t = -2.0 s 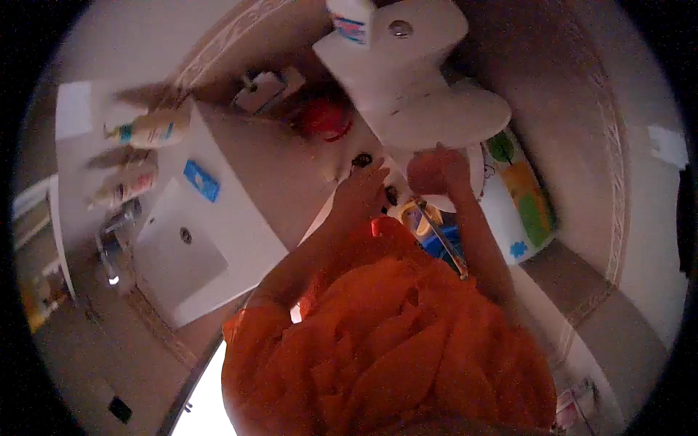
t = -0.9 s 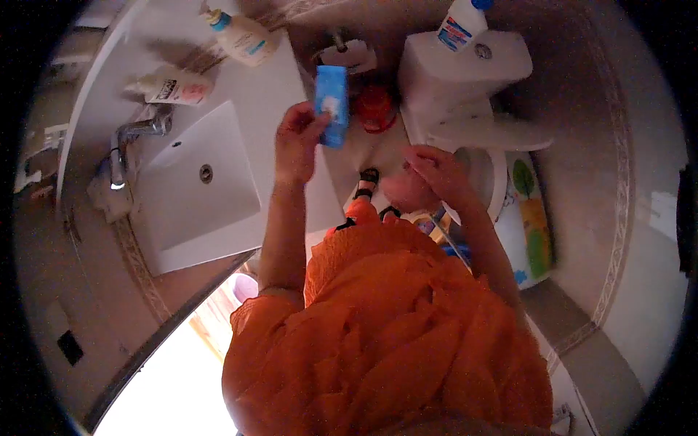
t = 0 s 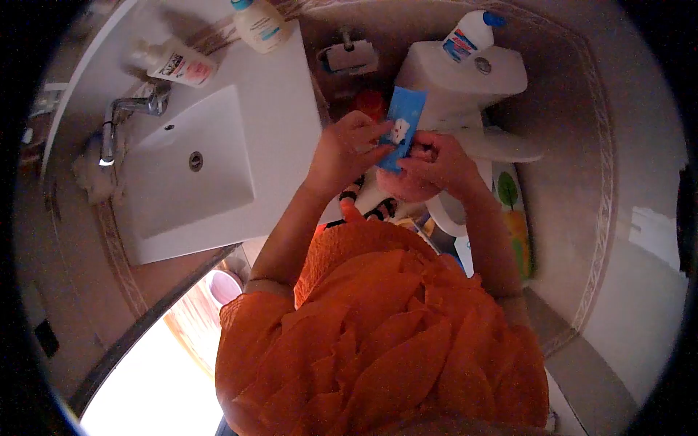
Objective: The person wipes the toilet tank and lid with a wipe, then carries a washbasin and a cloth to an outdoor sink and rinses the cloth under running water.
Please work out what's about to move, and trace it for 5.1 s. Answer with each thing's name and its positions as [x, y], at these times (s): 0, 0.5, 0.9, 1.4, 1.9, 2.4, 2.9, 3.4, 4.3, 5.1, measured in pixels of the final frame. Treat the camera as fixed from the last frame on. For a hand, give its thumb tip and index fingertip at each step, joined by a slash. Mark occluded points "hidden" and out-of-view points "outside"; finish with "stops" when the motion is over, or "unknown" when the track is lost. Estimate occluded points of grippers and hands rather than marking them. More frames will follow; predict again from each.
blue wipe packet: [400, 130] [401, 143] [409, 143] [410, 143] [414, 149] [402, 148] [403, 148] [403, 148] [396, 152] [402, 148]
left hand: [384, 150]/[390, 128] [389, 155]/[397, 130] [391, 165]/[402, 137] [394, 159]/[403, 146] [402, 145]/[401, 142] [393, 131]/[390, 120] [395, 155]/[396, 147] [395, 161]/[396, 154] [388, 157]/[389, 148] [382, 150]/[380, 145]
right hand: [402, 166]/[401, 145] [406, 171]/[400, 156] [412, 164]/[408, 156] [412, 161]/[409, 155] [414, 163]/[412, 155] [406, 168]/[401, 158] [407, 167]/[402, 161] [404, 175]/[412, 176] [403, 156]/[404, 156] [407, 151]/[408, 151]

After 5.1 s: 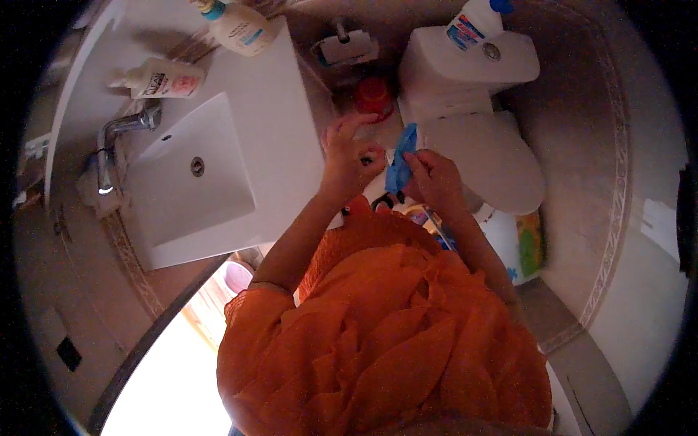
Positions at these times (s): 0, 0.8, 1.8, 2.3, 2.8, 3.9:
blue wipe packet: [401, 159] [402, 159] [397, 128] [335, 150] [285, 141] [270, 96]
white wet wipe: [389, 157] [382, 149] [328, 141] [268, 196] [259, 173] [370, 208]
pink cloth: [412, 190] [412, 192] [389, 172] [331, 185] [335, 183] [406, 189]
left hand: [382, 159]/[378, 154] [371, 147]/[367, 141] [298, 162]/[291, 156] [261, 140]/[271, 138] [275, 136]/[273, 135] [394, 176]/[390, 155]
right hand: [408, 161]/[409, 159] [408, 158]/[412, 164] [402, 124]/[398, 134] [333, 139]/[330, 149] [314, 158]/[319, 157] [405, 173]/[411, 154]

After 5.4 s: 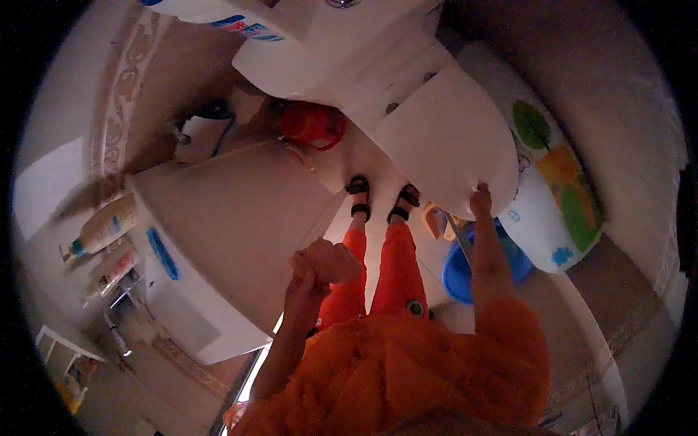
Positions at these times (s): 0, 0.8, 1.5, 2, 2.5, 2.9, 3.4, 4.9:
white wet wipe: [324, 251] [306, 260] [305, 279] [324, 217] [334, 205] [340, 179] outside outside
pink cloth: [332, 264] [318, 318] [301, 320] [318, 293] [319, 275] [326, 254] [316, 260] [322, 256]
left hand: [308, 265]/[317, 257] [314, 291]/[316, 271] [297, 291]/[293, 271] [292, 245]/[298, 229] [315, 229]/[315, 220] [326, 207]/[326, 201] [306, 222]/[309, 216] [310, 225]/[316, 222]
right hand: [475, 191]/[476, 184] [324, 280]/[331, 272] [307, 276]/[309, 263] [329, 223]/[343, 211] [352, 189]/[353, 190] [365, 163]/[369, 155] outside outside

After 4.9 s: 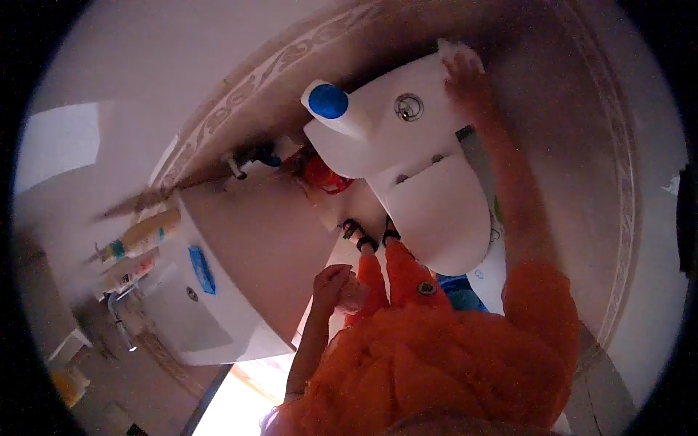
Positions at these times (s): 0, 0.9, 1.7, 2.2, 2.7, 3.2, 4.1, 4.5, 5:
white wet wipe: [458, 53] [381, 86] [365, 115] [360, 154] [349, 134] [474, 101] [455, 136] [399, 163] [387, 171]
pink cloth: [351, 294] [336, 266] [343, 161] [299, 280] [308, 245] [347, 167] [360, 271] [361, 275] [368, 270]
white cleaner bottle with blue cap: [336, 110] [336, 110] [318, 107] [253, 265] [267, 213] [319, 98] [300, 102] stops
left hand: [346, 272]/[349, 269] [335, 241]/[318, 216] [351, 136]/[299, 111] [276, 264]/[264, 250] [301, 224]/[277, 204] [361, 130]/[309, 107] [359, 252]/[344, 234] [360, 262]/[352, 244] [370, 257]/[361, 241]
right hand: [445, 88]/[444, 67] [396, 115]/[387, 95] [370, 135]/[362, 111] [350, 167]/[339, 149] [344, 152]/[335, 134] [450, 117]/[452, 98] [457, 131]/[454, 130] [394, 164]/[404, 158] [378, 176]/[386, 170]

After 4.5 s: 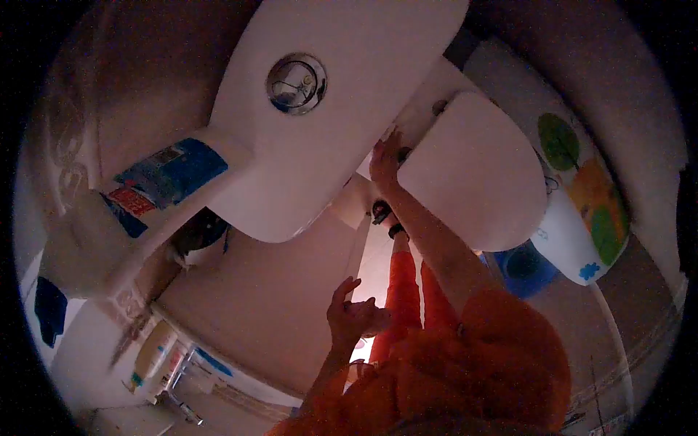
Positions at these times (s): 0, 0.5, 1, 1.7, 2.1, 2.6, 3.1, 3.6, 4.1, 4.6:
white wet wipe: [389, 132] [375, 153] [372, 154] [434, 138] [462, 86] [454, 94] [467, 90] hidden hidden hidden
pink cloth: [375, 320] [380, 315] [367, 321] [378, 318] [397, 301] [400, 288] [392, 291] [392, 294] stops
left hand: [371, 304]/[354, 283] [379, 297]/[363, 276] [367, 304]/[353, 284] [371, 298]/[362, 281] [401, 283]/[391, 264] [397, 272]/[388, 257] [389, 275]/[380, 261] [387, 275]/[379, 265] stops
right hand: [383, 136]/[394, 123] [365, 166]/[375, 151] [362, 172]/[371, 159] [428, 168]/[433, 143] [454, 105]/[451, 99] [461, 99]/[453, 96] [465, 92]/[459, 91] [467, 91]/[465, 81] [440, 106]/[442, 97] [427, 122]/[427, 110]

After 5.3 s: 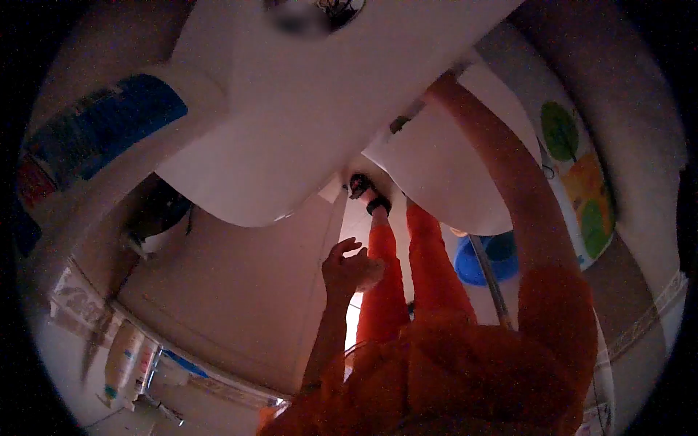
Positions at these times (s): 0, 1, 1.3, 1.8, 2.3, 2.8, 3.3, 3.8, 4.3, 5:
white wet wipe: hidden hidden hidden hidden [352, 150] [326, 162] [427, 139] [435, 147] [418, 139] [520, 126]
pink cloth: [370, 272] [379, 264] [381, 266] [359, 275] [352, 263] [333, 254] [353, 245] [376, 248] [375, 252] [367, 248]
left hand: [364, 256]/[354, 242] [374, 245]/[366, 231] [375, 248]/[367, 235] [350, 254]/[341, 243] [341, 240]/[332, 228] [307, 230]/[308, 221] [345, 218]/[335, 209] [369, 217]/[367, 210] [373, 223]/[365, 213] [365, 223]/[362, 212]
right hand: [410, 67]/[405, 51] [449, 57]/[446, 44] [411, 84]/[409, 72] [403, 84]/[400, 76] [366, 148]/[366, 144] [332, 172]/[333, 167] [407, 161]/[422, 138] [438, 159]/[436, 140] [414, 153]/[422, 127] [500, 133]/[519, 129]

